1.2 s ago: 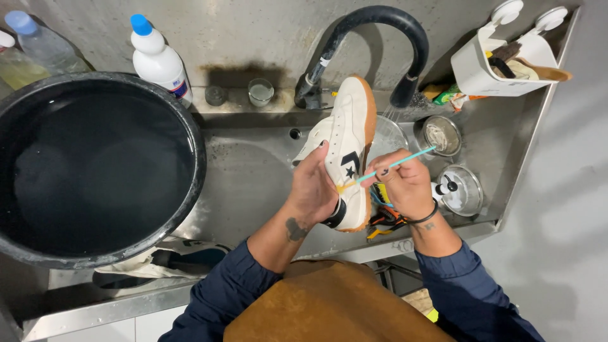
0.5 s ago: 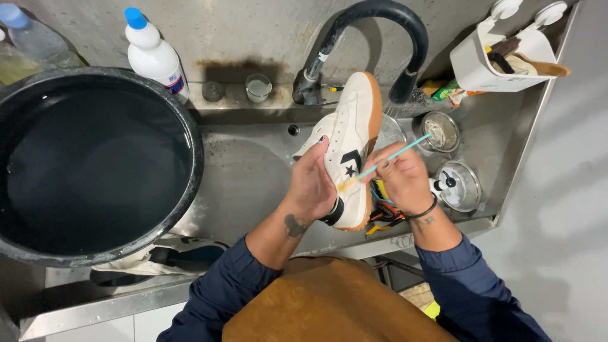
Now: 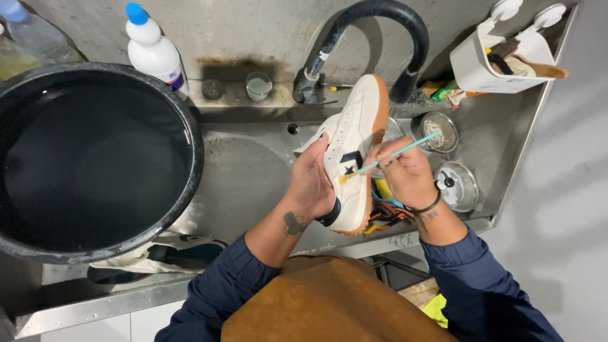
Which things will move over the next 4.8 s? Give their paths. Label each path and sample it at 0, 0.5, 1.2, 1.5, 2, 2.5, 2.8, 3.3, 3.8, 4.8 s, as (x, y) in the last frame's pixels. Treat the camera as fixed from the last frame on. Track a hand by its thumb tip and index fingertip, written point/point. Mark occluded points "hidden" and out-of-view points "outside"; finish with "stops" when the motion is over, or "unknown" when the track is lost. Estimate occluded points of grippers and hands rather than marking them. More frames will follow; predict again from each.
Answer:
white sneaker with black star logo: (354, 154) (351, 148) (355, 147) (354, 145) (357, 134) (359, 130) (361, 131) (312, 152) (269, 179) (264, 214)
thin teal paintbrush: (389, 157) (380, 160) (378, 157) (383, 149) (434, 126) (457, 122) (478, 119) (398, 152) (328, 97) (258, 86)
left hand: (325, 127)/(357, 130) (318, 123)/(349, 125) (320, 125)/(354, 130) (324, 128)/(357, 134) (324, 134)/(352, 139) (339, 143)/(355, 143) (347, 157)/(350, 140) (326, 185)/(317, 162) (276, 189)/(265, 186) (257, 245)/(249, 256)
right hand: (382, 159)/(379, 159) (371, 164)/(367, 169) (366, 162)/(364, 164) (371, 153)/(367, 155) (420, 131)/(419, 131) (429, 124)/(425, 130) (451, 121)/(448, 125) (393, 150)/(390, 155) (326, 111)/(323, 103) (204, 267)/(196, 250)

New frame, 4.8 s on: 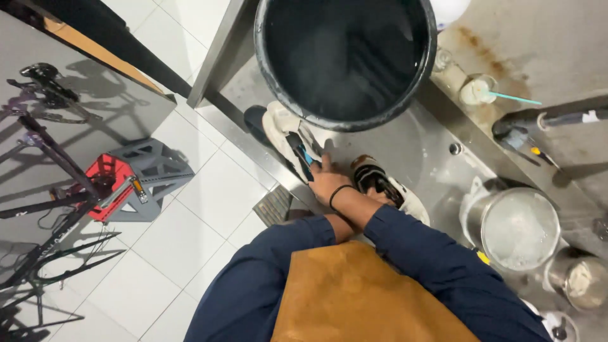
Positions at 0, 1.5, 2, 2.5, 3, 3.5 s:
white sneaker with black lining and blue insole: (296, 144) (417, 215) stops
right hand: (310, 183)/(314, 166) (453, 276)/(461, 272) outside outside outside outside

